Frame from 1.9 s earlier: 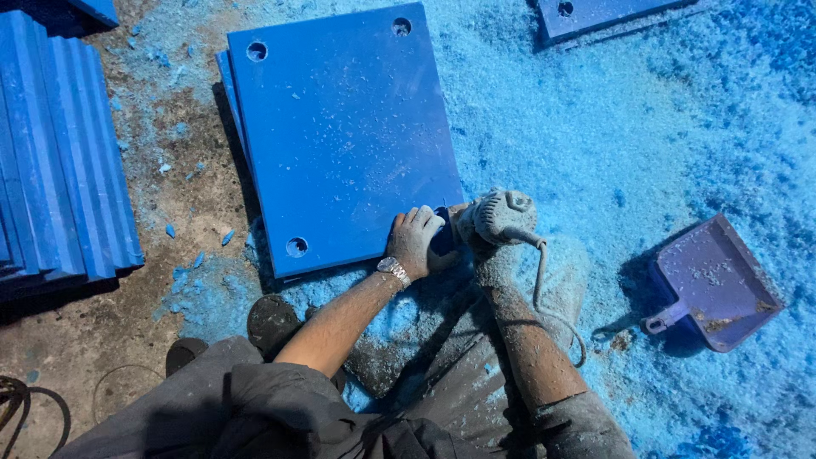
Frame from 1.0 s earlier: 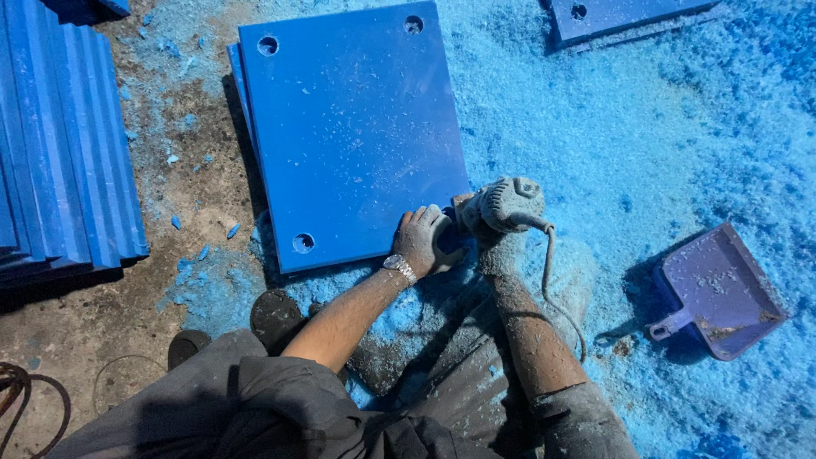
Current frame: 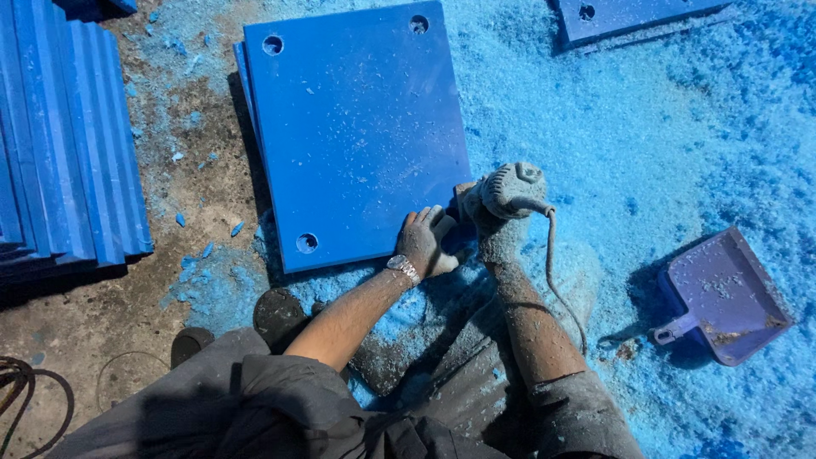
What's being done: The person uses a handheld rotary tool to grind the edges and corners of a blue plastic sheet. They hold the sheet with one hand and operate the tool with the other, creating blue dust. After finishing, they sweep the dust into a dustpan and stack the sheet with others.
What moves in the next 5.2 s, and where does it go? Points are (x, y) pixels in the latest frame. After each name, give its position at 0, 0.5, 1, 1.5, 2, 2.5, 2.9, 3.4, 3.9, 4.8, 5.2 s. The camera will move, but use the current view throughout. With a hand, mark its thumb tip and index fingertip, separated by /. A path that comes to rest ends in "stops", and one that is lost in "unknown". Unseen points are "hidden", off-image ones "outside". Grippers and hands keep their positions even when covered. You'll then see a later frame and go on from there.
handheld corded rotary tool: (502, 196) (503, 188) (502, 182) (497, 177) (496, 170) (497, 164) (495, 157) (496, 153) (495, 147) (490, 137) (491, 131)
right hand: (482, 205)/(496, 193) (478, 199)/(492, 188) (478, 195)/(492, 184) (480, 187)/(488, 181) (470, 177)/(480, 175) (468, 175)/(480, 170) (472, 166)/(479, 167) (472, 163)/(479, 162) (471, 155)/(475, 160) (467, 145)/(480, 143) (465, 142)/(480, 138)

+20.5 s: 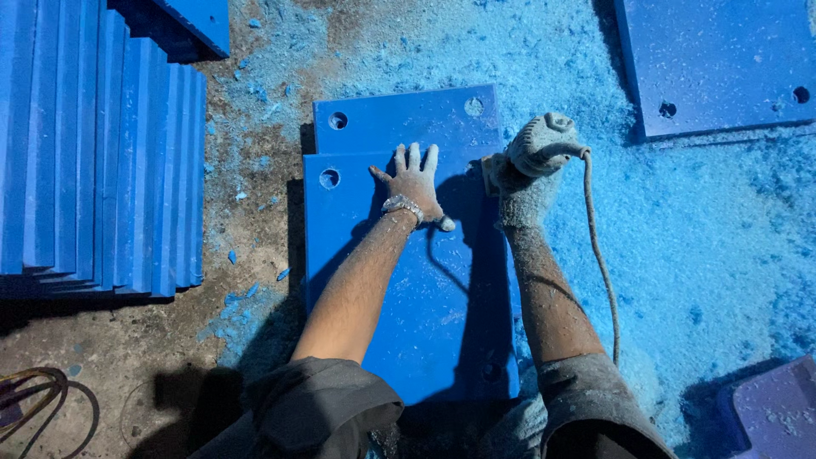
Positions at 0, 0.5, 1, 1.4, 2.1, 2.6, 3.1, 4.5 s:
handheld corded rotary tool: hidden hidden (535, 139) (535, 134) (533, 126) (533, 120) (529, 104) (532, 333)
left hand: (451, 229)/(431, 146) (450, 227)/(432, 145) (451, 229)/(433, 147) (454, 231)/(433, 146) (453, 231)/(433, 146) (454, 233)/(432, 146) (453, 231)/(430, 146) (568, 314)/(573, 278)

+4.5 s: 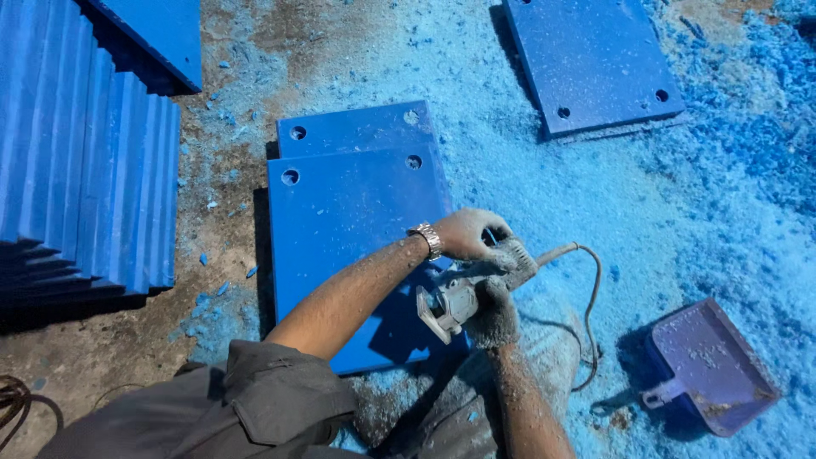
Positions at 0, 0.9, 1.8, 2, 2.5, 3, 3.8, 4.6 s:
handheld corded rotary tool: (477, 283) (537, 321) outside outside outside stops
purple plastic dustpan: (711, 367) (711, 367) (711, 367) (711, 367) (711, 367) (718, 333) (522, 251) (631, 277)
left hand: (502, 261)/(507, 237) (537, 279)/(530, 229) (542, 287)/(535, 262) (539, 291)/(533, 266) (519, 291)/(507, 267) (472, 296)/(460, 271) (465, 286)/(463, 263) (474, 287)/(468, 264)
right hand: (492, 283)/(488, 280) (555, 320)/(526, 289) outside outside outside (748, 360)/(749, 362) (553, 254)/(553, 257) (711, 295)/(722, 280)

